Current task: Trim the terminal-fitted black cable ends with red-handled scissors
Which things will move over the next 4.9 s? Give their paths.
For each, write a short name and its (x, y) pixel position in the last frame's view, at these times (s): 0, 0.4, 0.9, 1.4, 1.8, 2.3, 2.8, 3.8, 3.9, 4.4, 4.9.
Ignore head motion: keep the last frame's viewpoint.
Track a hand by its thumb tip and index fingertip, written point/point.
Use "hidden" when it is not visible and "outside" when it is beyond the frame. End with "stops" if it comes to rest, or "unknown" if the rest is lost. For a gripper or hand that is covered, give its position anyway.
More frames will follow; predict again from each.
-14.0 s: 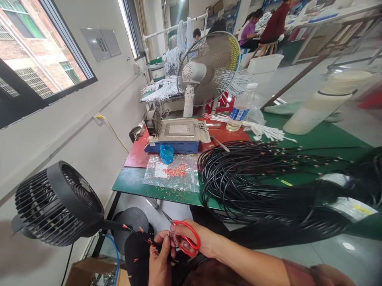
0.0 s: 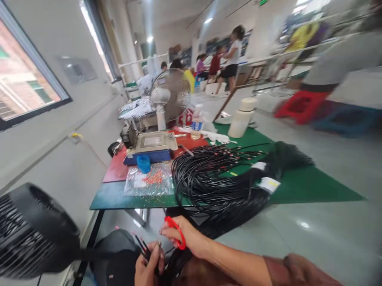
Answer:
red-handled scissors: (174, 230) (166, 227) (168, 243) (168, 243) (162, 231) (161, 235) (159, 239) (159, 242) stops
bunch of black cables: (147, 253) (141, 252) (138, 252) (138, 254) (138, 255) (138, 256) (137, 257) (136, 261) (136, 262) (136, 261) (133, 263)
left hand: (157, 246)/(161, 257) (153, 241)/(156, 247) (149, 238)/(151, 241) (150, 239)/(151, 241) (152, 244)/(152, 242) (151, 244)/(155, 249) (149, 248)/(154, 253) (147, 249)/(151, 248) (147, 249)/(150, 248) (147, 249)/(150, 247) (146, 249)/(150, 250)
right hand: (160, 234)/(161, 238) (154, 231)/(158, 238) (159, 250)/(174, 250) (160, 246)/(174, 248) (150, 229)/(158, 243) (150, 232)/(157, 247) (147, 237)/(156, 250) (147, 240)/(155, 256) stops

